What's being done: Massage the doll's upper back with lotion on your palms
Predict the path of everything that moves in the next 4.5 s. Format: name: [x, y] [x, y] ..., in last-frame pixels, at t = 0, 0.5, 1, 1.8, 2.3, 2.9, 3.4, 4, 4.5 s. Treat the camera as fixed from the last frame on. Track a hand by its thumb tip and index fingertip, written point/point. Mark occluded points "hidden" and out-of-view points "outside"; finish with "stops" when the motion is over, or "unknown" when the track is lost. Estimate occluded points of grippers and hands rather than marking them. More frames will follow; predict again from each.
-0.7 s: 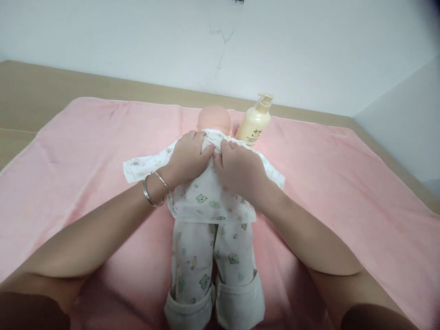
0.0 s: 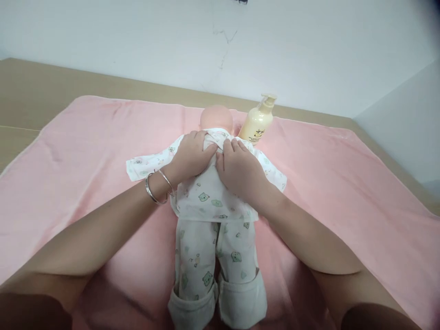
left hand: [211, 145]/[211, 145] [212, 143]/[210, 149] [211, 142]/[210, 139] [214, 149]/[213, 145] [208, 143]/[207, 149] [212, 143]/[207, 150] [213, 153]/[215, 146] [209, 141]/[209, 144] [209, 142]/[208, 135]
right hand: [219, 152]/[224, 143] [223, 144]/[222, 146] [221, 146]/[222, 133] [219, 146]/[219, 136] [216, 151]/[219, 143] [219, 150]/[222, 150] [219, 142]/[220, 141] [218, 150]/[220, 142] [217, 145]/[222, 132]

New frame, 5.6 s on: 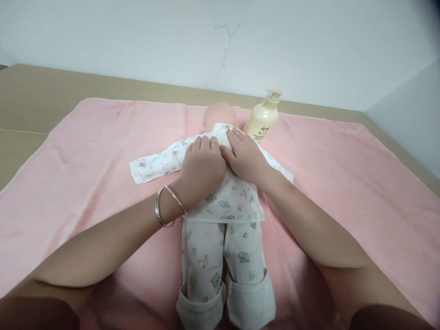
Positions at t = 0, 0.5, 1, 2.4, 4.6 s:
left hand: [218, 153]/[218, 152] [212, 143]/[212, 152] [214, 151]/[215, 153] [216, 146]/[216, 150] unknown
right hand: [223, 145]/[223, 135] [224, 152]/[228, 152] [224, 149]/[227, 140] [225, 139]/[226, 136] [261, 111]/[261, 84]

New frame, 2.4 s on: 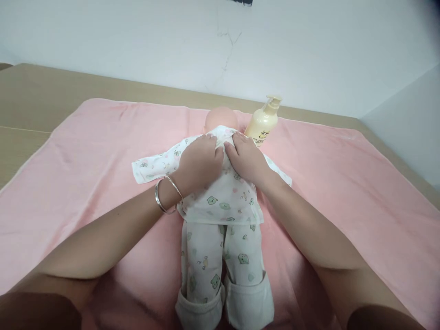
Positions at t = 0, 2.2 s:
right hand: [227, 142]/[227, 139] [261, 115]/[262, 90]

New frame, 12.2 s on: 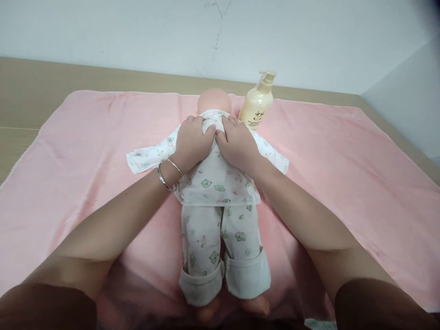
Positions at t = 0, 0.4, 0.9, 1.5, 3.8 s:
left hand: [210, 127]/[209, 128] [209, 127]/[210, 133] [213, 136]/[216, 139] [208, 125]/[208, 135] [205, 125]/[207, 125]
right hand: [219, 130]/[220, 118] [219, 130]/[220, 118] [218, 130]/[219, 121] [218, 132]/[217, 135] [219, 128]/[212, 119]

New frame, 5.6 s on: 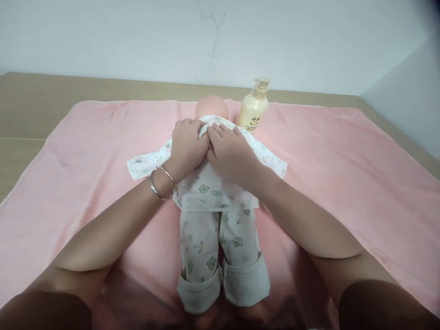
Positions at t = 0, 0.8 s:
right hand: [212, 144]/[203, 131] [245, 109]/[256, 67]

